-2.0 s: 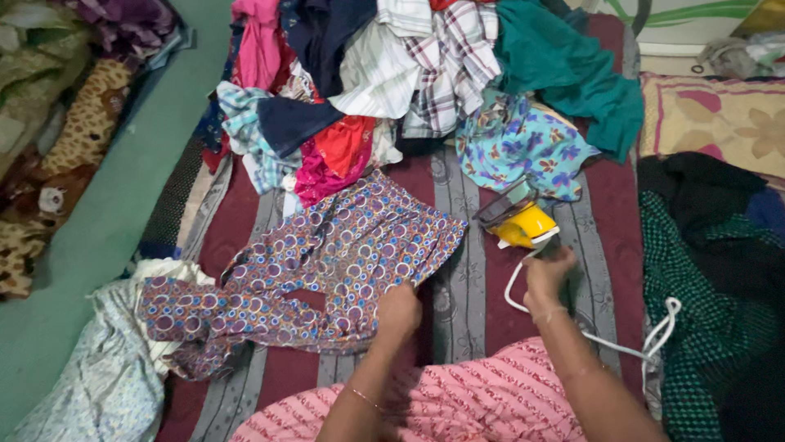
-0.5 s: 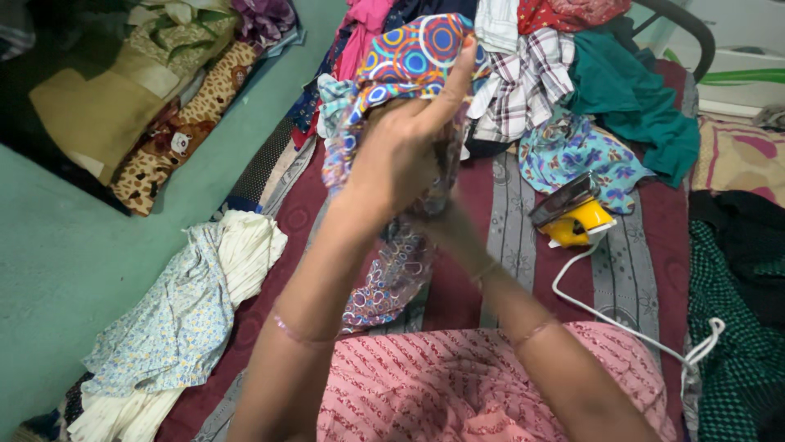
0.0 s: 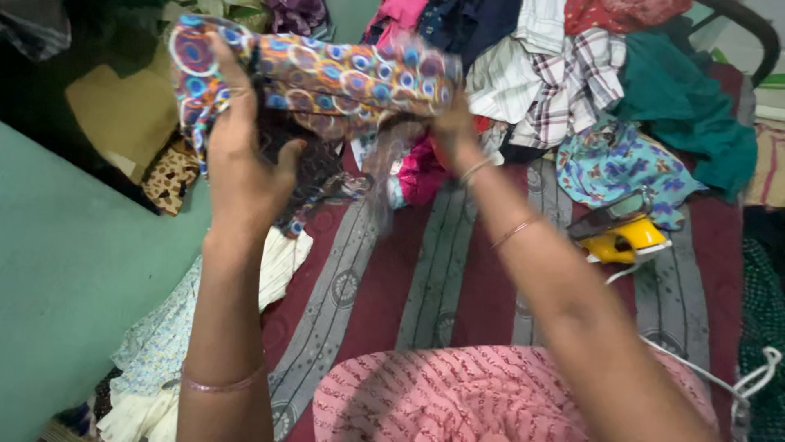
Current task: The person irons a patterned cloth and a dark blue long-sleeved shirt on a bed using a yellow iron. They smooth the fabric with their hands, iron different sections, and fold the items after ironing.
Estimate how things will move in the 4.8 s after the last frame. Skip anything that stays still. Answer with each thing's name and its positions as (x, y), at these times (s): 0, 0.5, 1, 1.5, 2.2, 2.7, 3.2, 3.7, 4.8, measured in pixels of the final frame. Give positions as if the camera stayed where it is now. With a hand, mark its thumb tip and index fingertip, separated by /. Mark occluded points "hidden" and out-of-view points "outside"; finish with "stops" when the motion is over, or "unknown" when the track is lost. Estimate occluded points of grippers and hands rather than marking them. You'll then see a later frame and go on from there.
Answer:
purple circle-patterned garment: (319, 92) (346, 189) (360, 206) (367, 215) (368, 247) (379, 223) (368, 240) (362, 236) (377, 240)
left hand: (301, 146)/(217, 47) (358, 258)/(353, 257) (337, 275)/(324, 262) (323, 270)/(303, 257) (353, 311)/(353, 300) (315, 294)/(300, 299) (459, 244)/(454, 225) (411, 126)/(388, 114) (483, 254)/(482, 237)
right hand: (423, 117)/(431, 83) (450, 240)/(453, 240) (448, 170)/(425, 162) (535, 142)/(543, 122) (440, 197)/(460, 174) (482, 158)/(501, 125) (485, 287)/(496, 253) (492, 282)/(497, 251) (488, 282)/(494, 258)

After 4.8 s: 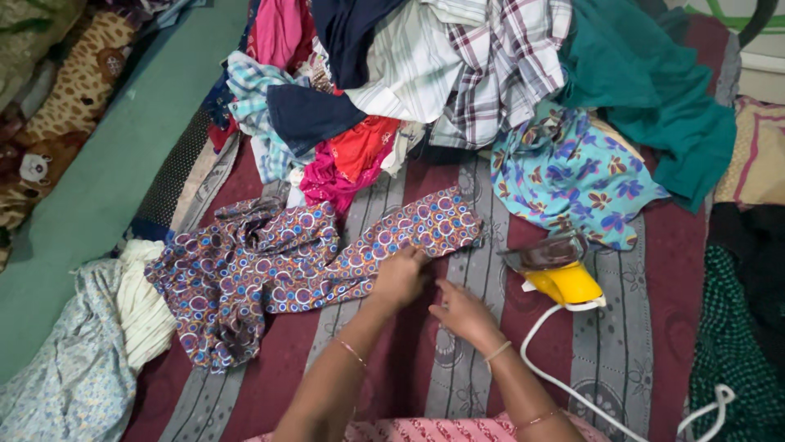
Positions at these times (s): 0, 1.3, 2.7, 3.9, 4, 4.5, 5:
purple circle-patterned garment: (294, 270) (295, 270) (275, 274) (270, 284) (273, 281) (288, 271) (293, 271)
left hand: (425, 277)/(423, 254) (453, 237)/(448, 205) (467, 199)/(483, 158) (288, 386)/(315, 363) (299, 373)/(316, 361) (290, 300)/(289, 294) (344, 308)/(341, 293)
right hand: (431, 309)/(440, 275) (452, 270)/(472, 257) (446, 313)/(474, 258) (450, 322)/(442, 306) (449, 330)/(446, 322) (452, 214)/(458, 211) (448, 233)/(440, 218)

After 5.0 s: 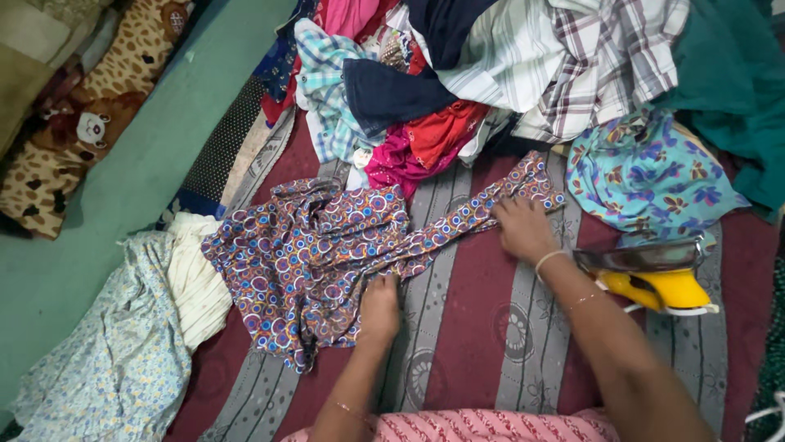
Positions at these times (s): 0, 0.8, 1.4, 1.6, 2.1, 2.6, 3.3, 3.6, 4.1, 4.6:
purple circle-patterned garment: (343, 258) (327, 277) (334, 273) (375, 279) (380, 272) (366, 311) (473, 314) (466, 322) (389, 292) (395, 188)
left hand: (396, 299)/(394, 283) (312, 319)/(268, 301) (326, 295)/(340, 282) (306, 225)/(302, 217) (244, 193)/(238, 187) (233, 230)/(229, 228) (473, 265)/(457, 256) (445, 330)/(424, 299) (369, 298)/(369, 285) (311, 243)/(302, 204)
right hand: (507, 227)/(498, 211) (393, 293)/(385, 278) (397, 304)/(399, 295) (436, 302)/(442, 280) (445, 318)/(438, 266) (479, 226)/(474, 222) (523, 249)/(515, 246) (561, 289)/(557, 276) (585, 257)/(581, 252) (568, 172)/(570, 172)

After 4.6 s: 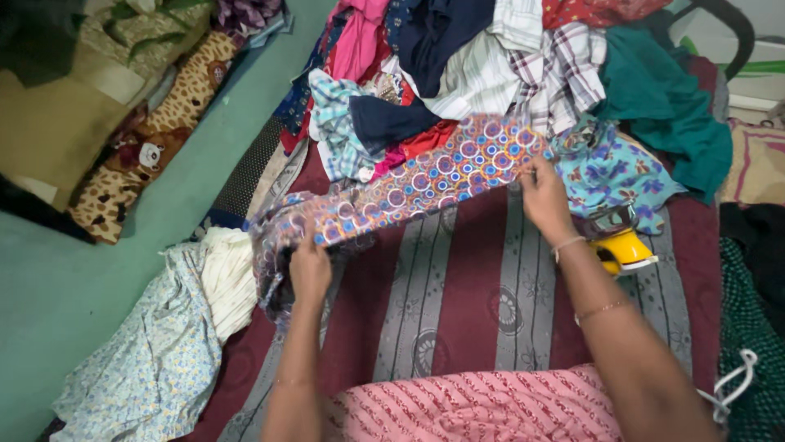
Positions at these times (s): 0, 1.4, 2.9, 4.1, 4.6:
purple circle-patterned garment: (386, 199) (366, 282) (363, 295) (359, 293) (379, 289)
yellow electric iron: (617, 242) (617, 242) (473, 246) (419, 270) (539, 213)
left hand: (318, 250)/(309, 218) (417, 308)/(414, 288) (361, 309)/(347, 279) (373, 323)/(331, 273) (407, 335)/(390, 297)
right hand: (525, 176)/(526, 177) (497, 295)/(494, 296) (463, 225)/(472, 236) (411, 259)/(430, 247) (536, 185)/(559, 194)

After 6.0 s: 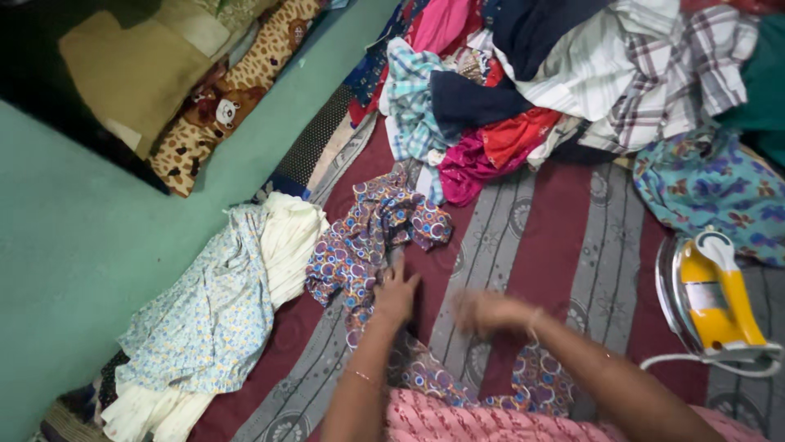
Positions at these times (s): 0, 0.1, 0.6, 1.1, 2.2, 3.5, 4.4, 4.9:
purple circle-patterned garment: (368, 252) (367, 248) (409, 266) (404, 296) (432, 270) (462, 286) (435, 255) (410, 261)
yellow electric iron: (711, 297) (711, 297) (711, 297) (711, 297) (711, 297) (711, 297) (718, 319) (642, 280)
left hand: (406, 300)/(416, 277) (399, 298)/(408, 278) (384, 343)/(382, 341) (450, 291)/(447, 279) (410, 241)/(402, 242) (357, 223)/(341, 225) (456, 301)/(456, 285) (408, 303)/(393, 287)
right hand: (460, 320)/(443, 303) (456, 260)/(464, 239) (517, 237)/(515, 217) (502, 243)/(510, 227) (571, 250)/(561, 233) (677, 339)/(664, 317) (712, 297)/(733, 302) (649, 250)/(646, 269)

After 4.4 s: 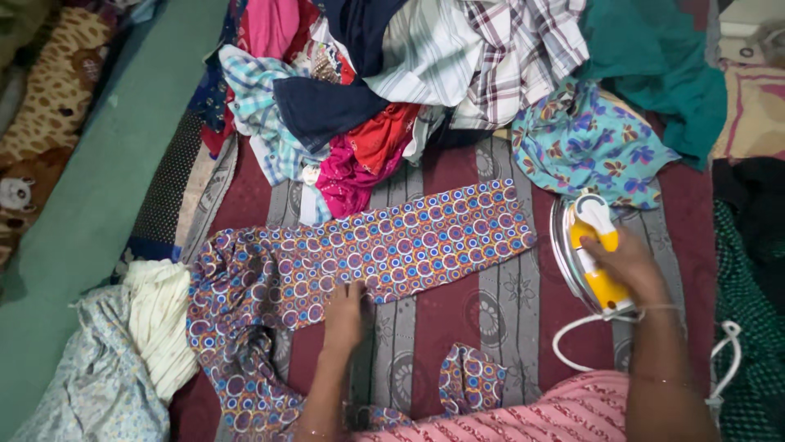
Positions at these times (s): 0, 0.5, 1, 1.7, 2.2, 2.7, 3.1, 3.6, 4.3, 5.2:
purple circle-patterned garment: (331, 264) (313, 273) (313, 277) (303, 285) (293, 280) (327, 268) (333, 266) (314, 269) (344, 262) (338, 301)
yellow electric iron: (592, 255) (523, 239) (472, 241) (363, 268) (317, 283) (470, 227) (566, 232) (588, 250) (588, 250) (574, 250)
left hand: (366, 305)/(362, 288) (322, 318)/(303, 306) (291, 319)/(283, 311) (252, 314)/(255, 303) (285, 286)/(269, 277) (359, 290)/(318, 271) (365, 303)/(323, 271) (342, 296)/(321, 274) (267, 246)/(271, 235) (314, 322)/(311, 319)
right hand: (586, 233)/(603, 232) (525, 205)/(528, 222) (472, 210)/(483, 234) (362, 241)/(378, 259) (303, 262)/(323, 261) (477, 196)/(501, 197) (578, 199)/(606, 203) (469, 201)/(462, 177) (513, 202)/(515, 195) (581, 223)/(587, 218)

